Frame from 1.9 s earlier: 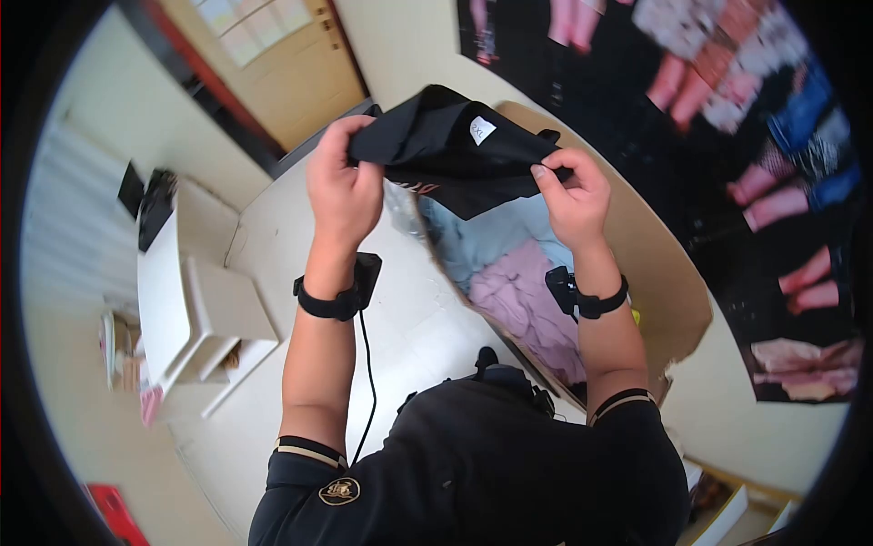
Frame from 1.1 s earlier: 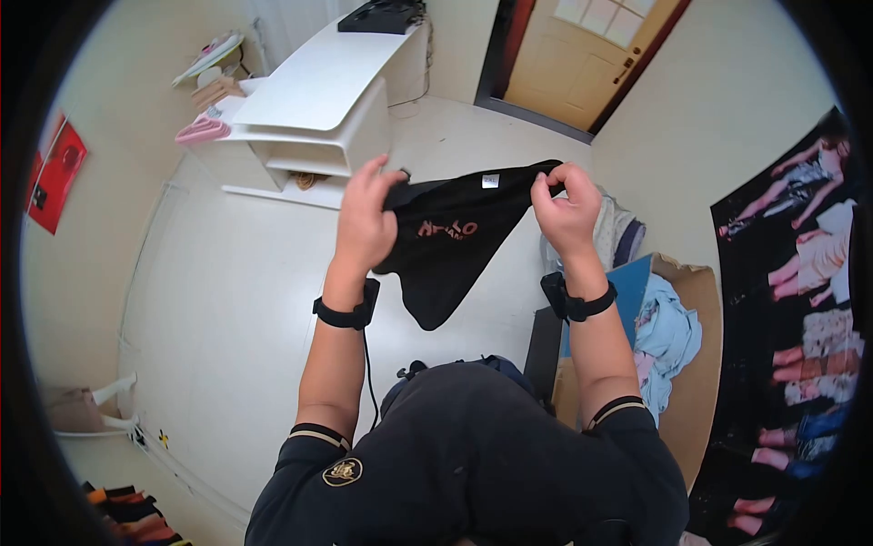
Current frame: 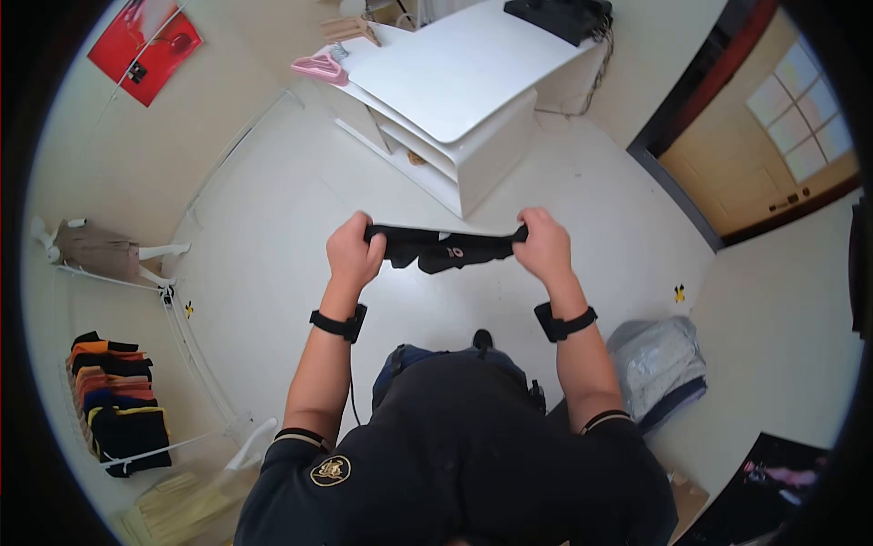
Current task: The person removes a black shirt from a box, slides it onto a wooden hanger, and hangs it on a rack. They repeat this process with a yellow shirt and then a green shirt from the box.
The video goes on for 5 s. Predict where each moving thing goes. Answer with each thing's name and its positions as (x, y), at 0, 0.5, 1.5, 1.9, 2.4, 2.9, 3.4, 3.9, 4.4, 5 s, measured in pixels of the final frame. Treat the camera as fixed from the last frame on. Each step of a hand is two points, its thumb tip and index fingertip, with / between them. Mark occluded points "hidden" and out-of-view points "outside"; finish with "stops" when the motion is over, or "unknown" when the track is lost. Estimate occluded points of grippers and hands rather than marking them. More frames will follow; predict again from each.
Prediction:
black T-shirt with pink lettering: (443, 248) (367, 229) (293, 123) (275, 101) (250, 93) (247, 85) (253, 81) (260, 81) (259, 82) (251, 80)
wooden hanger: hidden hidden hidden hidden hidden hidden (348, 15) (356, 19) (355, 14) (304, 33)
left hand: (372, 232)/(369, 229) (315, 240)/(313, 235) (254, 142)/(253, 142) (239, 120)/(240, 119) (230, 96)/(230, 96) (227, 92)/(226, 92) (231, 88)/(232, 88) stops
right hand: (524, 237)/(524, 218) (412, 190)/(410, 179) (330, 98)/(331, 97) (308, 75)/(306, 75) (281, 72)/(280, 72) (277, 67)/(279, 68) (356, 22)/(361, 22) (365, 27)/(372, 26) (364, 24)/(369, 23) (307, 31)/(305, 34)

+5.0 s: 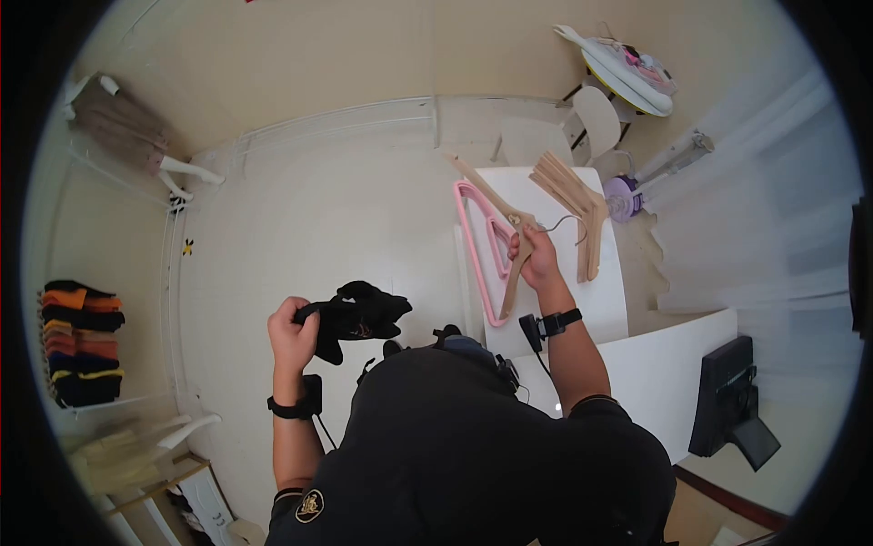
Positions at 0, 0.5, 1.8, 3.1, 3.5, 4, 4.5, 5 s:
black T-shirt with pink lettering: (355, 314) (335, 312) (339, 316) (303, 334) (313, 330) (285, 322) (269, 312) (248, 283)
wooden hanger: (518, 221) (423, 190) (347, 295) (329, 297) (302, 306) (265, 289) (238, 287) (214, 272)
left hand: (311, 310)/(308, 312) (310, 313)/(309, 306) (282, 306)/(273, 302) (271, 346)/(248, 330) (287, 336)/(274, 335) (246, 328)/(242, 324) (226, 324)/(225, 320) (208, 315)/(205, 315)
right hand: (525, 226)/(519, 222) (444, 187)/(416, 181) (350, 304)/(348, 290) (337, 304)/(332, 292) (297, 316)/(290, 292) (328, 272)/(323, 256) (326, 271)/(320, 254) (309, 219)/(303, 208)

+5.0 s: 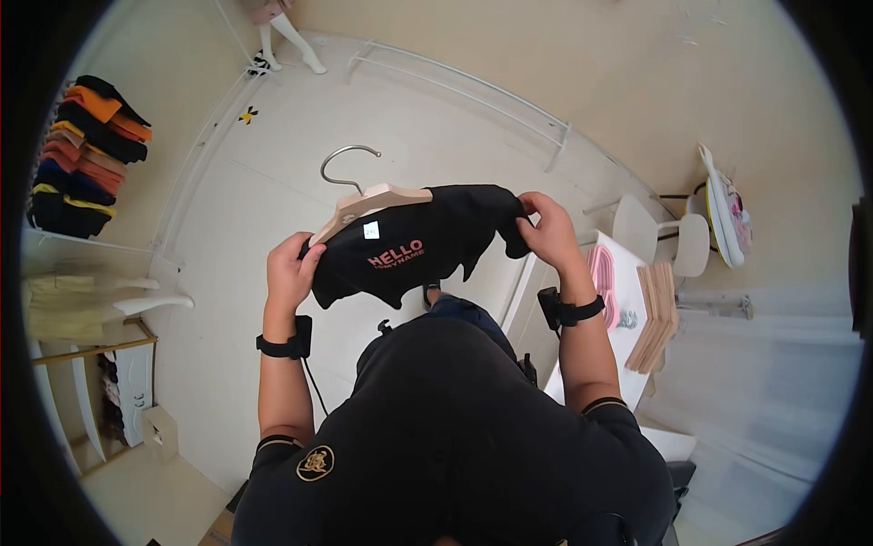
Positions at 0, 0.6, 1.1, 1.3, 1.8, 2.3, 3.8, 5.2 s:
black T-shirt with pink lettering: (413, 243) (373, 152) (274, 123) (236, 119) (203, 95) (182, 64) (94, 63) (101, 84)
wooden hanger: (368, 201) (354, 126) (253, 96) (223, 88) (196, 86) (171, 59) hidden hidden
left hand: (327, 246)/(316, 242) (310, 184)/(295, 183) (232, 159)/(230, 154) (210, 147)/(209, 146) (206, 131)/(204, 136) (174, 89)/(170, 95) (103, 59)/(99, 57) (149, 104)/(143, 114)
right hand: (524, 222)/(521, 206) (430, 119)/(427, 112) (324, 76)/(322, 71) (290, 67)/(289, 63) (220, 64)/(217, 48) (198, 47)/(197, 33) unknown

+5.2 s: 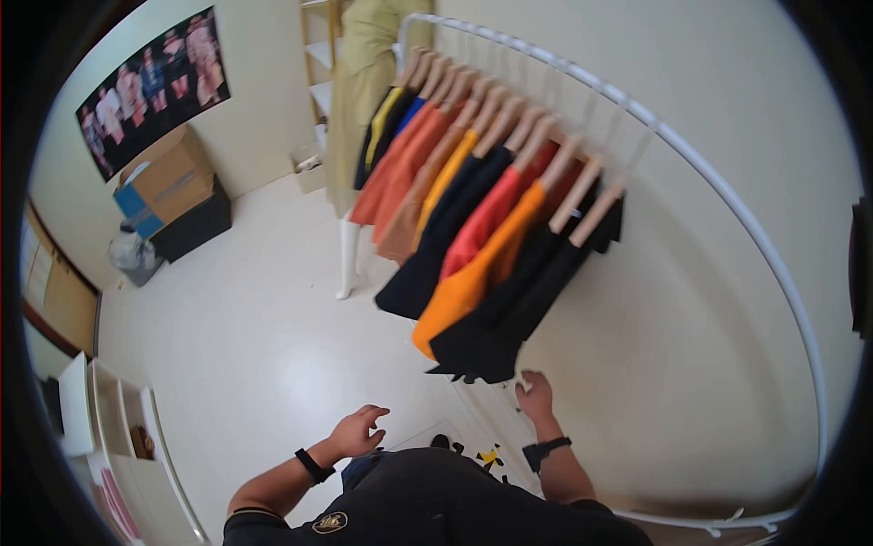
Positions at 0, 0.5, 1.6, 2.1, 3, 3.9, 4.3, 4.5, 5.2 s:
left hand: (383, 432)/(386, 411) (262, 440)/(264, 429) (208, 386)/(211, 389) (208, 365)/(213, 371) (173, 295)/(176, 302) (148, 199)/(149, 199) (139, 166)/(139, 165) (144, 171)/(143, 173) (145, 174)/(144, 175)
right hand: (519, 384)/(523, 373) (437, 407)/(440, 403) (296, 292)/(300, 292) (289, 277)/(296, 280) (248, 222)/(250, 225) (175, 157)/(176, 158) (166, 139)/(168, 138) (177, 144)/(181, 142) (197, 184)/(199, 192)

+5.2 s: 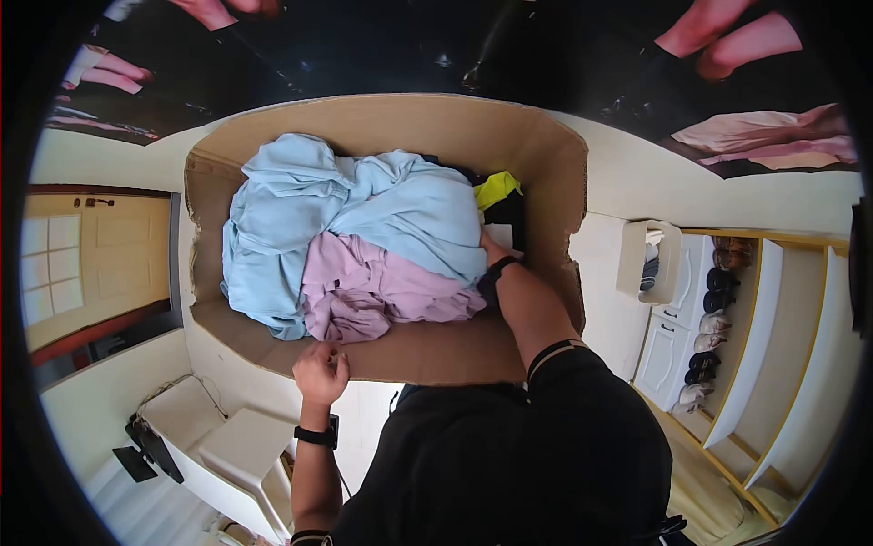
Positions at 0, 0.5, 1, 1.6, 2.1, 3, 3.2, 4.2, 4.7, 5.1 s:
neon yellow T-shirt: (495, 188) (495, 188) (495, 188) (482, 194) (418, 198) hidden (141, 284) (382, 270) (258, 341) (246, 404)
green T-shirt: hidden hidden hidden hidden (395, 142) hidden hidden (301, 287) stops
white garment: hidden hidden hidden hidden (424, 238) (421, 368) (358, 468) (454, 314) stops
left hand: (343, 354)/(336, 348) (344, 356)/(337, 350) (340, 357)/(335, 348) (341, 354)/(335, 347) (346, 351)/(339, 349) (343, 354)/(335, 350) (344, 354)/(337, 352) (344, 354)/(336, 356) (339, 359)/(285, 327) (233, 409)/(240, 413)
right hand: (472, 224)/(464, 228) (468, 237)/(473, 237) (469, 212)/(483, 210) (444, 203)/(433, 206) (406, 189)/(391, 178) unknown

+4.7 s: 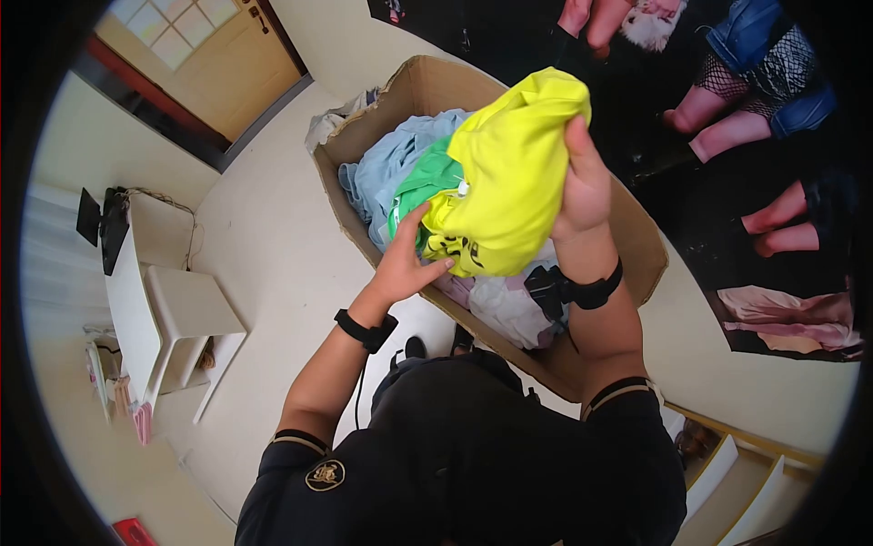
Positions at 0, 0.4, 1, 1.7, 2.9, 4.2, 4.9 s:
neon yellow T-shirt: (507, 177) (474, 194) (142, 386) (166, 420) (162, 447) (130, 459) (138, 468)
left hand: (450, 263)/(432, 209) (337, 220)/(339, 228) (105, 416)/(92, 408) (200, 457)/(195, 457) (150, 455)/(146, 453) (129, 463)/(128, 462) (130, 471)/(129, 470)
right hand: (576, 112)/(516, 96) (614, 94)/(582, 72) (214, 258)/(194, 220) (128, 353)/(120, 350) (170, 433)/(172, 435) (133, 448)/(130, 448) (144, 460)/(145, 463)

